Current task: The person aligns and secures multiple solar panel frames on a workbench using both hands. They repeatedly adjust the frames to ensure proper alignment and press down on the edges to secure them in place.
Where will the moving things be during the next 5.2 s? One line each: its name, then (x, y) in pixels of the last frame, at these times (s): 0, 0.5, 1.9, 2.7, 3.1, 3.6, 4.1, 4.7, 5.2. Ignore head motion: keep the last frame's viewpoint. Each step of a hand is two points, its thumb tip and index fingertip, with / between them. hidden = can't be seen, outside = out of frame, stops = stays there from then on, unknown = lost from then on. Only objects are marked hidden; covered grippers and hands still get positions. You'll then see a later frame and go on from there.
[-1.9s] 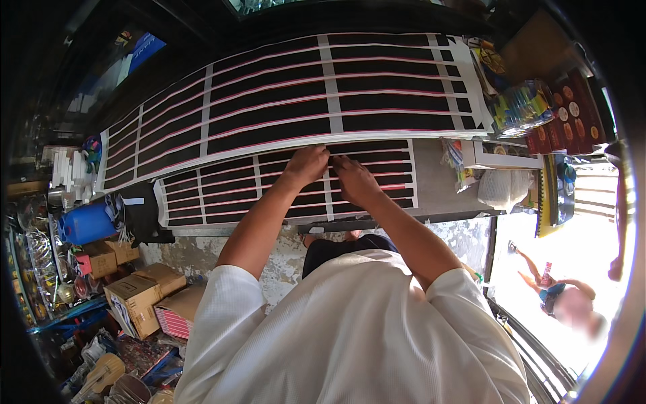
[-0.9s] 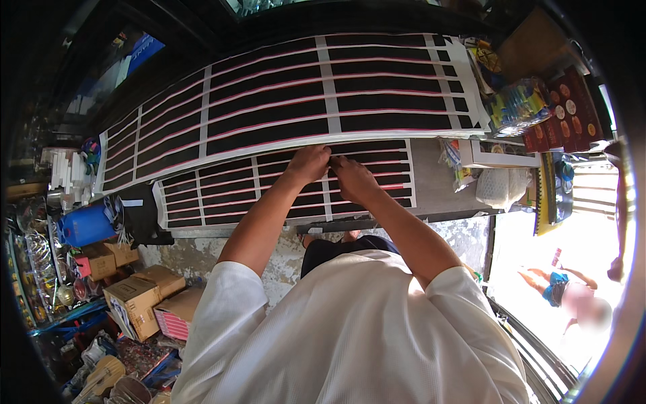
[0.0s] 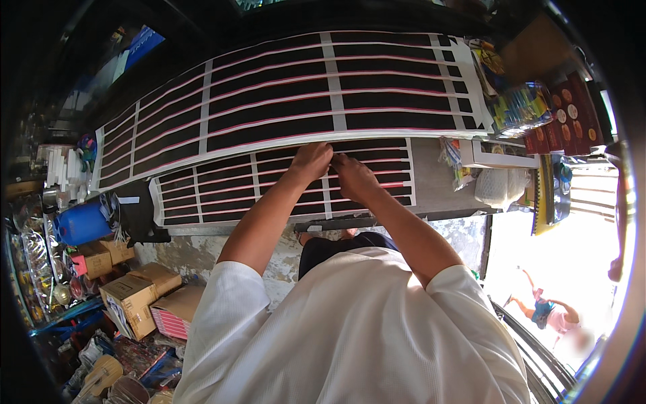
left hand: (325, 166)/(323, 155) (318, 165)/(317, 154) (252, 171)/(243, 161) (262, 170)/(243, 161) (263, 173)/(241, 159) (288, 175)/(276, 158) (287, 177)/(279, 157) (313, 174)/(313, 153) (312, 175)/(314, 152)
right hand: (345, 177)/(334, 165) (344, 179)/(334, 163) (399, 126)/(411, 115) (401, 122)/(408, 110) (405, 141)/(405, 131) (341, 146)/(346, 136) (335, 141)/(337, 128) stops

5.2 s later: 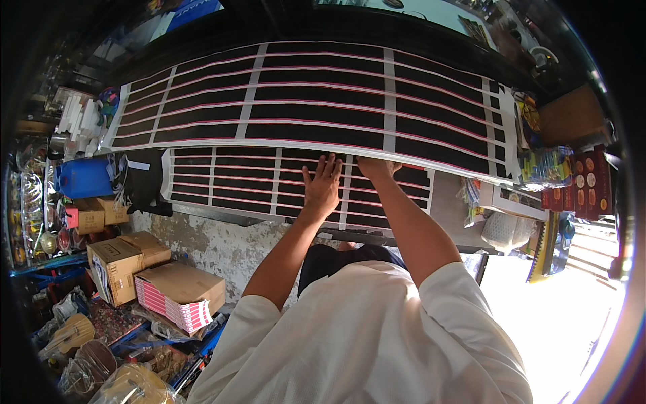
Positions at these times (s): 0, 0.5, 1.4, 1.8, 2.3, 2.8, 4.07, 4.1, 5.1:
left hand: (333, 182)/(339, 160) (331, 184)/(340, 159) (332, 184)/(342, 159) (333, 185)/(342, 159) (334, 186)/(342, 160) (334, 177)/(339, 155) (334, 185)/(334, 163) (334, 186)/(336, 164) (321, 175)/(308, 152)
right hand: (356, 152)/(366, 141) (357, 154)/(366, 143) (366, 164)/(370, 153) (354, 156)/(356, 143) (359, 159)/(358, 150) (363, 167)/(363, 158) (399, 177)/(407, 171) (410, 177)/(421, 174) (427, 172)/(435, 171)

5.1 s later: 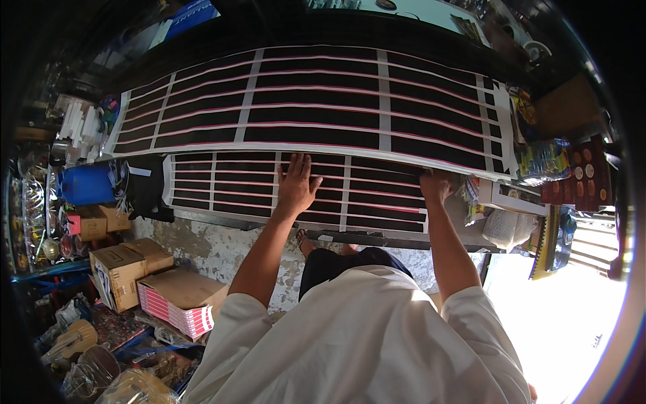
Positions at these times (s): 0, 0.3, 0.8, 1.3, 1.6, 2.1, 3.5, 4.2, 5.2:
left hand: (320, 178)/(307, 156) (338, 182)/(327, 158) (346, 176)/(345, 157) (339, 160)/(340, 154) (339, 159)/(340, 154) (338, 161)/(338, 153) (351, 159)/(358, 147) (346, 155)/(354, 147) (326, 171)/(329, 160)
right hand: (426, 172)/(434, 171) (410, 174)/(416, 166) (356, 177)/(354, 158) (358, 162)/(357, 155) (359, 165)/(359, 157) (361, 168)/(358, 160) (364, 180)/(357, 167) (363, 180)/(355, 166) (379, 183)/(377, 168)

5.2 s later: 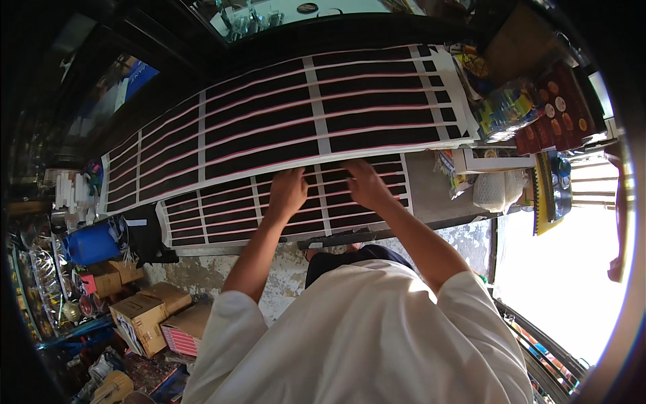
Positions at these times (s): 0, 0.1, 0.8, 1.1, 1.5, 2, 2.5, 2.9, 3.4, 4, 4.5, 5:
left hand: (301, 182)/(301, 171) (292, 193)/(291, 182) (299, 242)/(294, 226) (302, 242)/(295, 225) (306, 244)/(298, 224) (321, 241)/(306, 211) (290, 243)/(263, 217) (270, 240)/(247, 217) (273, 238)/(250, 216) (272, 235)/(251, 216) (336, 228)/(327, 198) (331, 230)/(331, 204)
right hand: (353, 180)/(347, 167) (371, 181)/(370, 167) (415, 202)/(415, 198) (412, 201)/(416, 196) (411, 200)/(416, 196) (400, 204)/(395, 204) (375, 211)/(367, 214) (361, 214)/(356, 218) (360, 212)/(359, 211) (364, 213)/(361, 216) (363, 217)/(358, 218) (358, 221)/(357, 220)

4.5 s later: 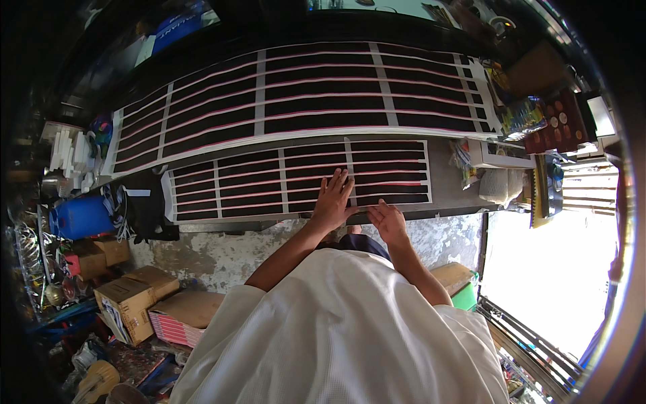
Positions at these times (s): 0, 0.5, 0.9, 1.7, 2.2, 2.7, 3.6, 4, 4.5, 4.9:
left hand: (357, 208)/(353, 178) (353, 210)/(355, 185) (348, 205)/(351, 184) (346, 201)/(351, 181) (352, 203)/(354, 182) (346, 210)/(339, 185) (343, 155)/(338, 142) (343, 159)/(345, 145) (348, 164)/(343, 149) (347, 185)/(341, 158)
right hand: (381, 201)/(376, 202) (379, 203)/(376, 203) (380, 205)/(375, 199) (364, 167)/(351, 158) (374, 163)/(358, 152) (458, 190)/(439, 180) (427, 161)/(429, 161) (425, 163)/(429, 165) (428, 166)/(429, 168) (432, 173)/(436, 163)

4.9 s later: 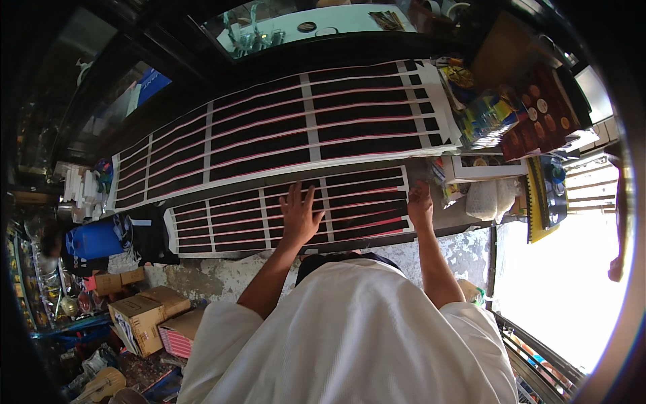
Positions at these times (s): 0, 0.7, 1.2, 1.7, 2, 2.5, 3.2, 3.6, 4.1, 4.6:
left hand: (322, 213)/(312, 187) (278, 239)/(254, 226) (278, 243)/(250, 236) (267, 237)/(241, 231) (272, 239)/(249, 228) (321, 251)/(317, 233) (318, 250)/(319, 235) (317, 250)/(318, 235) (319, 246)/(313, 227) (322, 243)/(316, 223)
right hand: (413, 192)/(416, 181) (419, 205)/(418, 196) (417, 213)/(417, 206) (406, 212)/(407, 204) (407, 213)/(411, 210) (397, 220)/(403, 221) (399, 221)/(403, 223) (400, 221)/(403, 222) (402, 212)/(408, 213) (397, 205)/(402, 208)

